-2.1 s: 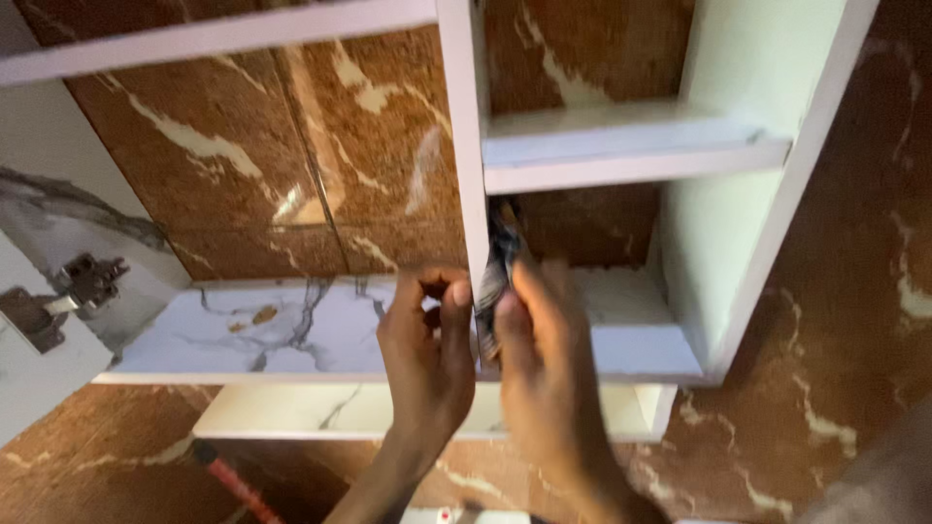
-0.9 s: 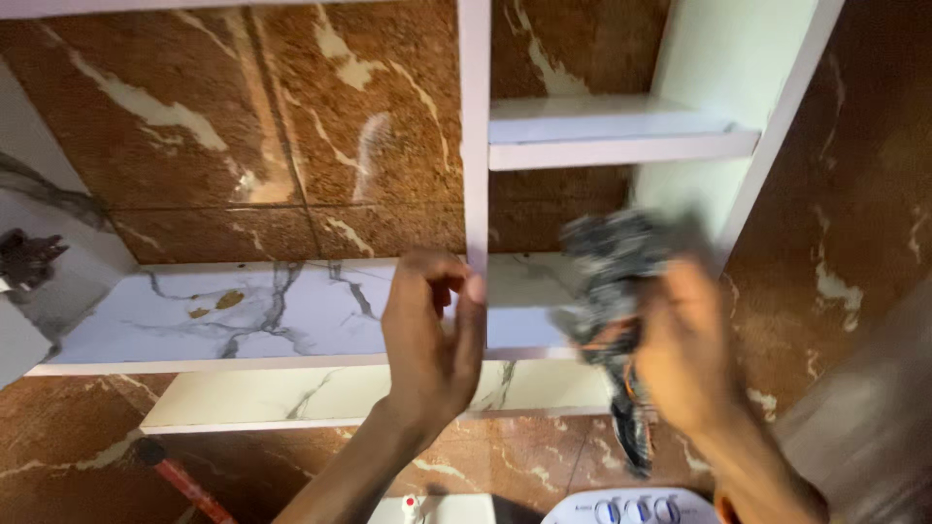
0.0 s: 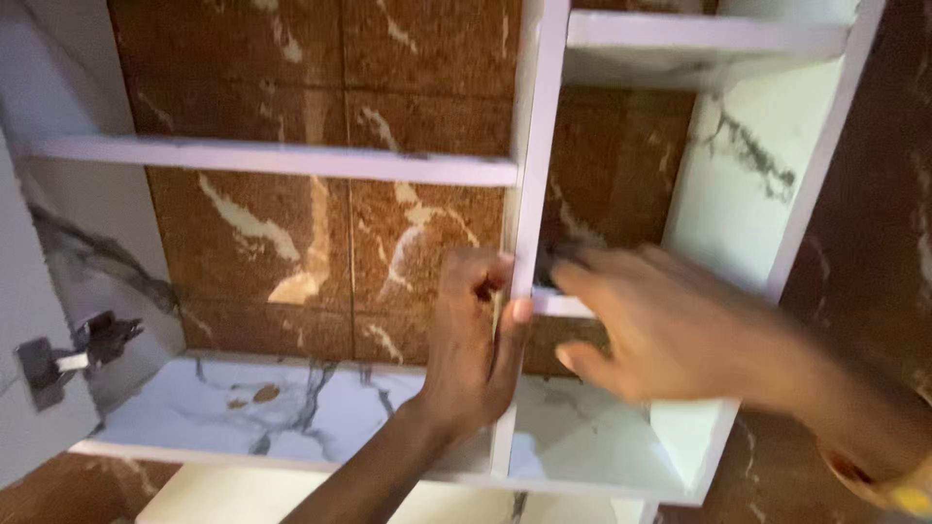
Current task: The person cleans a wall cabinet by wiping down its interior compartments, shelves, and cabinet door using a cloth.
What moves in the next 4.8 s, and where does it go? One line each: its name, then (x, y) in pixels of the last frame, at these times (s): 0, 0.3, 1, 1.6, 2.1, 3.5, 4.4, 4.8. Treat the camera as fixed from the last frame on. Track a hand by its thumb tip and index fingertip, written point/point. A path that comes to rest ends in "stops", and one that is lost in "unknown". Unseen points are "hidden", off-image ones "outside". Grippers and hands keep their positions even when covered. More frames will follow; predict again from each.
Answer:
dark plaid cloth: (548, 266) (571, 264) (648, 276) (669, 280) (659, 239) (627, 251) (853, 372) outside
left hand: (522, 303)/(508, 269) (505, 295)/(516, 270) (505, 305)/(550, 262) (591, 318)/(614, 285) (614, 313)/(605, 284) (608, 308)/(606, 278) (773, 321)/(761, 328) outside
right hand: (547, 366)/(544, 288) (614, 287)/(628, 303) (726, 286)/(652, 287) (716, 271)/(689, 282) (727, 277)/(710, 266) (650, 267)/(636, 252) outside/(857, 332) (922, 315)/(889, 360)

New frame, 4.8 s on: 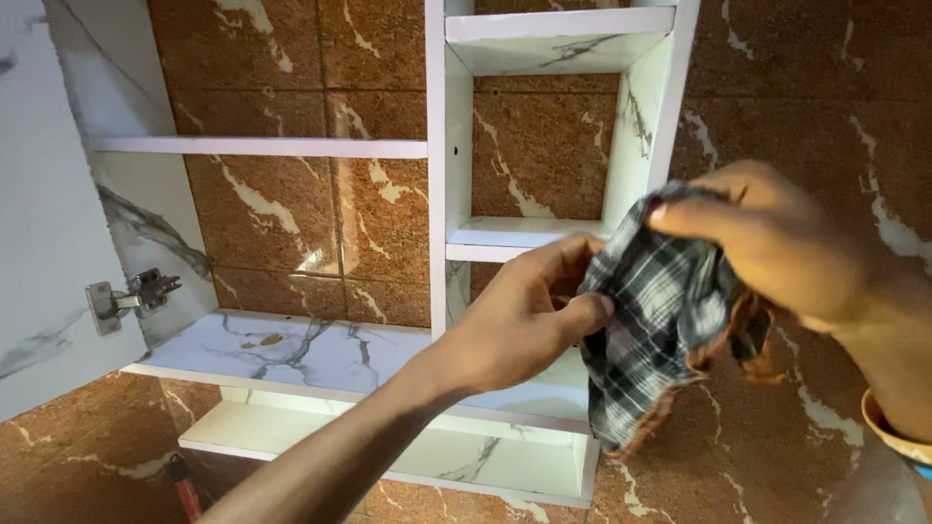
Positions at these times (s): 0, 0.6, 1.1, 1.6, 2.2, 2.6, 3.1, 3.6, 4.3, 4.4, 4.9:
dark plaid cloth: (663, 313) (582, 354) (577, 372) (438, 223) (384, 119) (478, 185) (475, 234) (534, 233) (474, 225) (477, 236) (478, 247)
left hand: (620, 305)/(639, 263) (560, 256)/(605, 294) (569, 279)/(581, 239) (393, 169)/(397, 156) (384, 185)/(394, 173) (409, 193)/(400, 177) (416, 187)/(403, 163) (411, 191)/(407, 171) (414, 191)/(405, 171) (414, 189)/(408, 175) (488, 216)/(468, 151)
right hand: (667, 229)/(655, 261) (624, 280)/(629, 279) (577, 283)/(591, 278) (445, 268)/(470, 288) (392, 143)/(383, 133) (476, 128)/(465, 144) (466, 226)/(480, 242) (504, 165)/(528, 174) (469, 228)/(490, 232) (470, 243)/(494, 232) (459, 203)/(479, 225)

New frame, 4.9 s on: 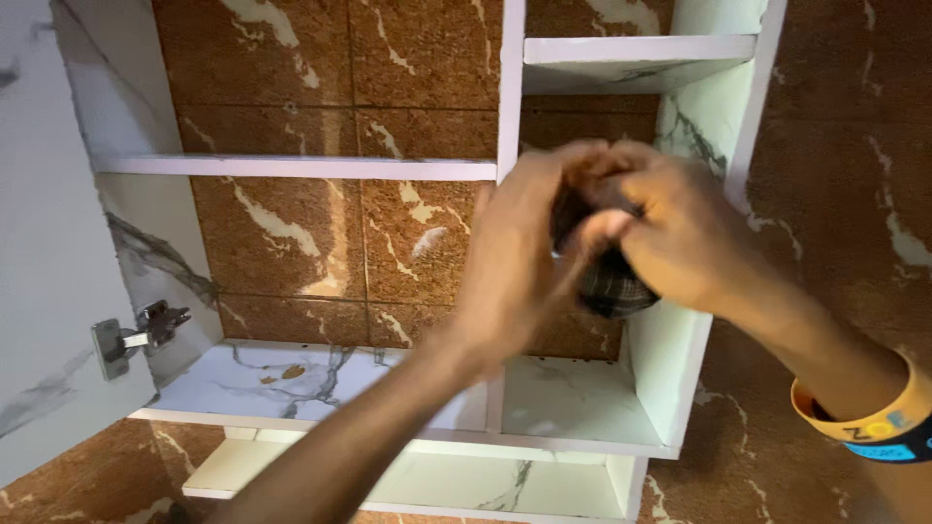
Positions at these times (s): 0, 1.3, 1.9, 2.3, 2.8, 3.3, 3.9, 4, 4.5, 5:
dark plaid cloth: (609, 262) (555, 143) (624, 123) (617, 96) (698, 89) (515, 69) (584, 49) (595, 46) (650, 30) (684, 58)
left hand: (627, 226)/(605, 147) (554, 51)/(564, 29) (555, 47)/(585, 15) (567, 30)/outside (528, 52)/(548, 21) (494, 74)/(506, 24) (529, 69)/(551, 3) (548, 72)/(559, 3) (536, 84)/(547, 1) (607, 81)/outside
right hand: (585, 209)/(601, 235) (588, 92)/(572, 70) (673, 61)/(671, 45) (635, 32)/(620, 29) (744, 34)/(696, 56) (564, 62)/(542, 39) (603, 55)/(586, 42) (589, 56)/(570, 44) (612, 28)/(592, 26) (621, 45)/(629, 52)

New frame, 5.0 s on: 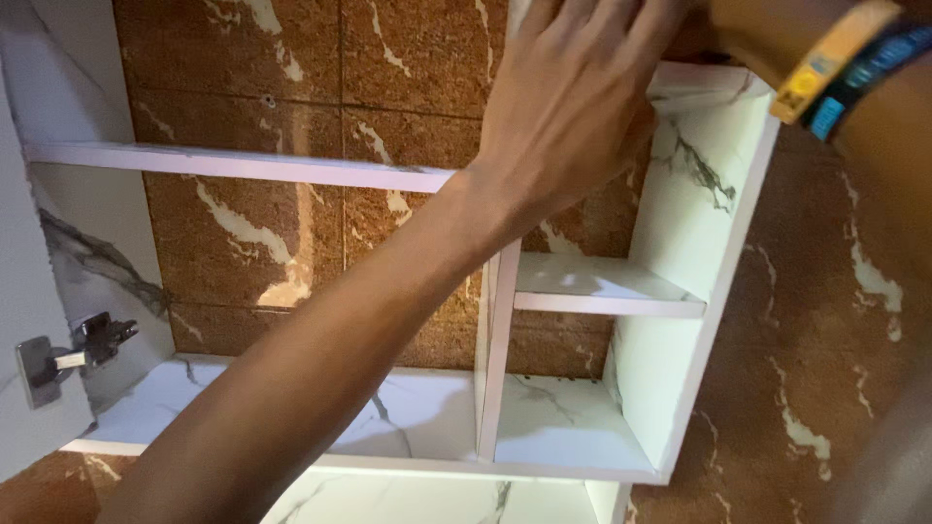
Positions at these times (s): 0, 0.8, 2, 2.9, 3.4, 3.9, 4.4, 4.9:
dark plaid cloth: (717, 75) (804, 143) hidden outside outside (731, 16) outside outside
left hand: (623, 96)/outside (820, 8)/outside (704, 53)/(685, 10) (636, 54)/(651, 6) (633, 60)/(644, 22) (618, 15)/outside outside outside
right hand: (631, 60)/(636, 69) (829, 34)/(805, 25) unknown

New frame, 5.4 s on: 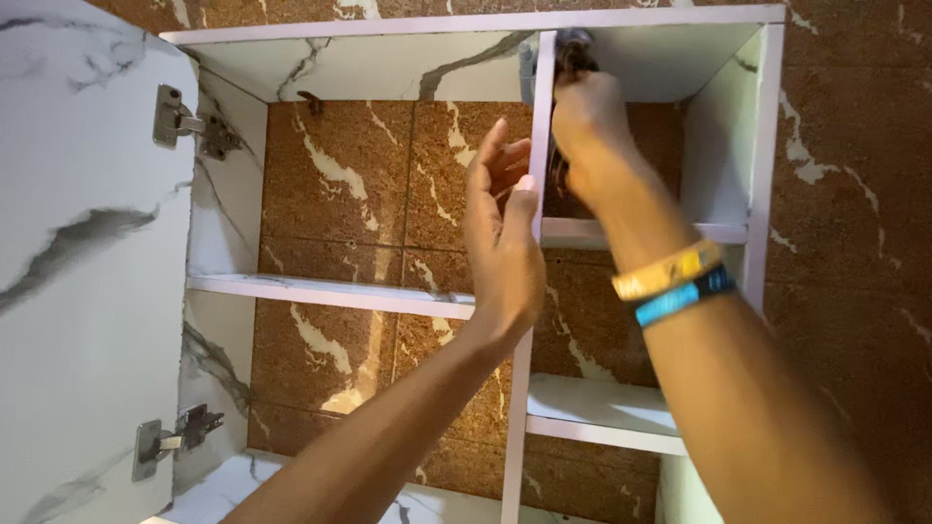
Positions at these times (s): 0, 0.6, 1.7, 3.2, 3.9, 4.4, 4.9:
dark plaid cloth: (572, 61) (599, 177) (585, 111) (616, 115) (640, 132) (623, 116) (636, 140)
left hand: (529, 186)/(502, 124) (580, 192)/(557, 134) (549, 181)/(559, 116) (542, 198)/(578, 138) (544, 199)/(586, 131) (558, 195)/(591, 134) (562, 207)/(592, 138)
right hand: (558, 79)/(542, 98) (575, 179)/(574, 189) (574, 78)/(570, 80) (643, 68)/(637, 68) (673, 94)/(667, 100) (621, 106)/(602, 123) (650, 153)/(661, 136)

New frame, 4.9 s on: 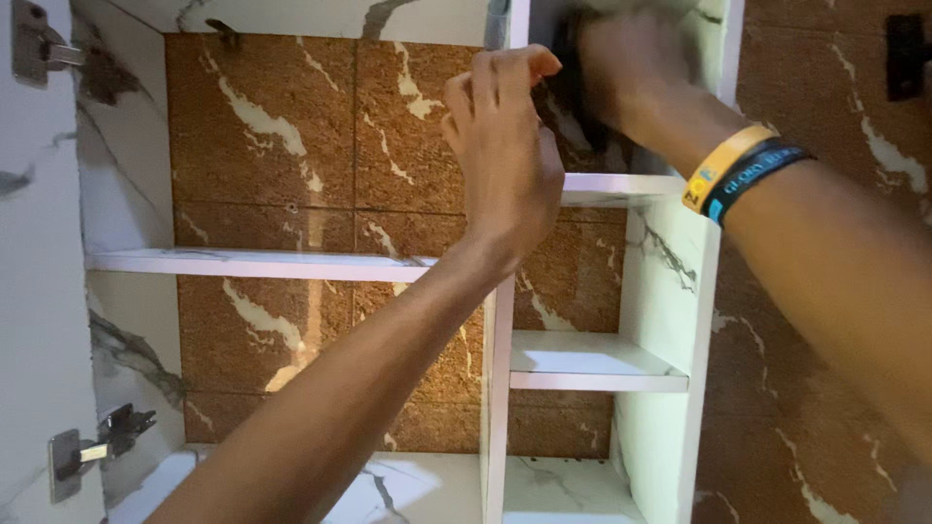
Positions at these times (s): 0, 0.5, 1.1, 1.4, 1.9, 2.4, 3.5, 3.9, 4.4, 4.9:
dark plaid cloth: (575, 73) (556, 113) (627, 308) (540, 316) (446, 246) (396, 232) (300, 263) (281, 266) (140, 288) (21, 279)
left hand: (515, 144)/(543, 65) (523, 132)/(553, 68) (588, 161)/(572, 211) (458, 180)/(469, 238) (342, 247)/(335, 235) (335, 257)/(318, 258) (241, 243)/(247, 209) (160, 280)/(144, 236) (35, 306)/outside (89, 331)/(37, 288)
right hand: (590, 85)/(598, 68) (556, 159)/(556, 154) (616, 286)/(622, 293) (548, 244)/(540, 269) (457, 216)/(449, 201) (403, 222)/(416, 219) (295, 253)/(285, 237) (276, 282)/(326, 269) (111, 279)/(151, 276) (86, 303)/(24, 265)

